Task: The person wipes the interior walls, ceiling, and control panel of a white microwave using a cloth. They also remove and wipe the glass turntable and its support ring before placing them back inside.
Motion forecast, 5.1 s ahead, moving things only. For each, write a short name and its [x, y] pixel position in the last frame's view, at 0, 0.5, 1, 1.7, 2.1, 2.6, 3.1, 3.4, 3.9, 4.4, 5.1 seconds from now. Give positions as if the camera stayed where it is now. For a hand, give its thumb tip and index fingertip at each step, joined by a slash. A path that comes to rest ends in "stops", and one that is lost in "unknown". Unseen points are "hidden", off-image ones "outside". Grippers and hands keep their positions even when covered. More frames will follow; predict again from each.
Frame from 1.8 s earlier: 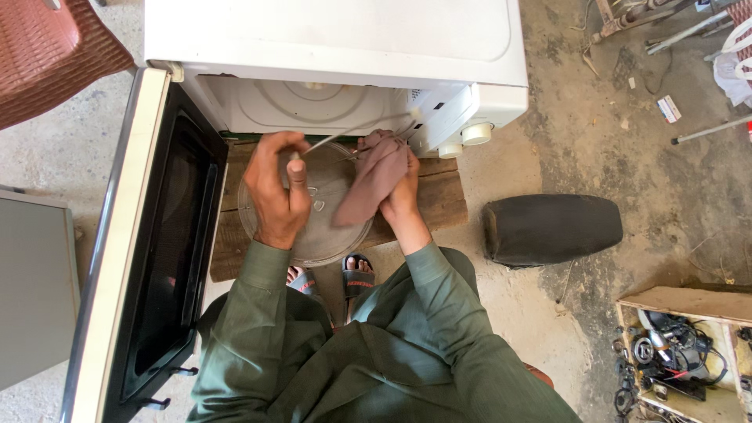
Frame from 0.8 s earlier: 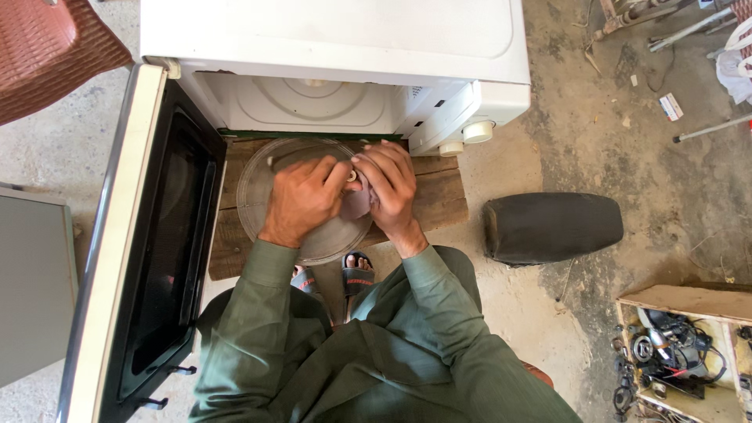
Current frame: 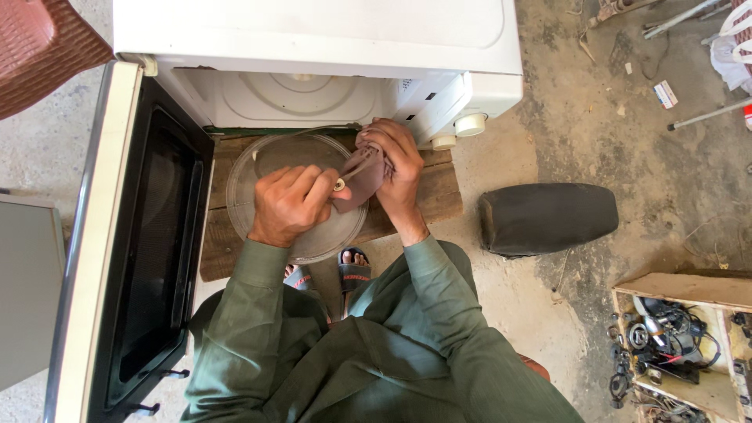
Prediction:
pink cloth: [362, 176] [355, 199] [353, 192] [379, 163] [373, 172] [357, 202] [357, 202] [371, 178] [373, 175] [382, 179] [380, 170]
turntable support ring: [313, 156] [309, 155] [307, 162] [332, 155] [325, 163] [322, 157] [315, 153] [324, 159] [339, 165] [311, 135] [308, 147]
left hand: [350, 181]/[328, 176] [350, 182]/[329, 179] [349, 178]/[328, 172] [314, 160]/[309, 162] [309, 164]/[305, 169] [349, 179]/[335, 182] [349, 177]/[335, 182] [357, 181]/[332, 170] [331, 176]/[328, 178] [347, 175]/[349, 157] [258, 120]/[277, 139]
right hand: [361, 149]/[366, 135] [343, 170]/[352, 157] [350, 163]/[353, 153] [372, 151]/[389, 120] [373, 146]/[381, 120] [348, 176]/[351, 161] [344, 172]/[347, 158] [376, 149]/[378, 142] [388, 146]/[393, 127] [374, 147]/[360, 132] [389, 148]/[365, 142]

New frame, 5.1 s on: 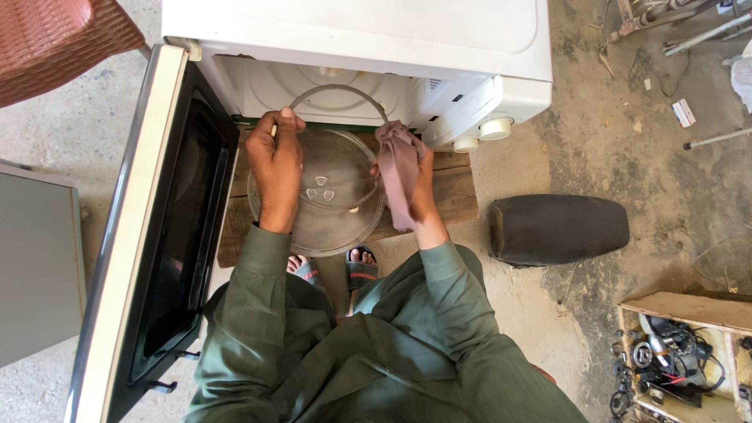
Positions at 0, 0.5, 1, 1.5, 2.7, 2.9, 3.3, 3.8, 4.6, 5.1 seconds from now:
pink cloth: [398, 168] [354, 201] [353, 189] [372, 192] [366, 127] [369, 141] [350, 163] [342, 174] [341, 167] [377, 188]
turntable support ring: [334, 139] [313, 118] [306, 118] [295, 110] [323, 77] [317, 78] stops
left hand: [286, 109]/[302, 129] [249, 120]/[273, 129] [246, 117]/[271, 126] [235, 118]/[261, 123] [322, 137]/[296, 114] [321, 136]/[299, 115] [309, 132]/[293, 111] [312, 127]/[291, 95] [310, 124]/[299, 105] [279, 148]/[264, 135]
right hand: [409, 146]/[385, 139] [358, 190]/[346, 172] [329, 223]/[341, 213] [369, 186]/[375, 169] [375, 98]/[372, 97] [370, 108]/[377, 111] [355, 120]/[348, 100] [338, 133]/[327, 95] [342, 119]/[340, 107] [395, 155]/[400, 155]

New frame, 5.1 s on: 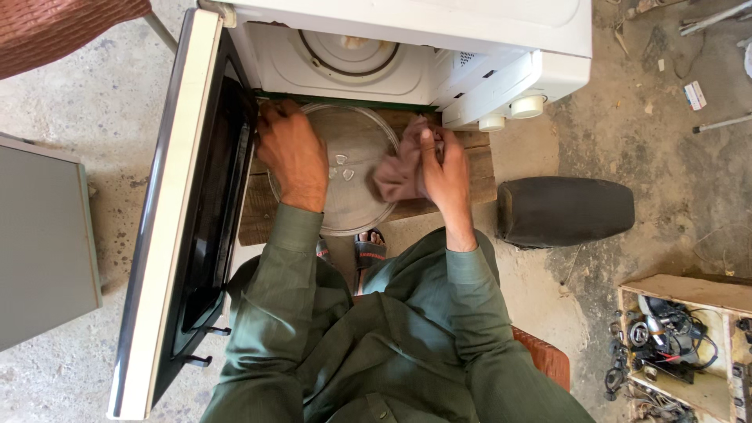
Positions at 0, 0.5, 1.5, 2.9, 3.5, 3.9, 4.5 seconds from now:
pink cloth: [402, 168] [384, 183] [421, 152] [389, 120] [384, 118] [370, 115] [332, 145]
glass turntable plate: [335, 169] [337, 172] [377, 160] [370, 136] [368, 133] [370, 133] [367, 126]
left hand: [302, 124]/[287, 110] [301, 143]/[276, 118] [332, 107]/[359, 127] [315, 99]/[349, 113] [318, 103]/[349, 98] [311, 103]/[338, 96] [286, 104]/[333, 89]
right hand: [424, 133]/[426, 133] [382, 174]/[427, 134] [442, 128]/[439, 128] [402, 115]/[420, 79] [400, 113]/[412, 74] [391, 108]/[394, 69] [336, 135]/[322, 107]

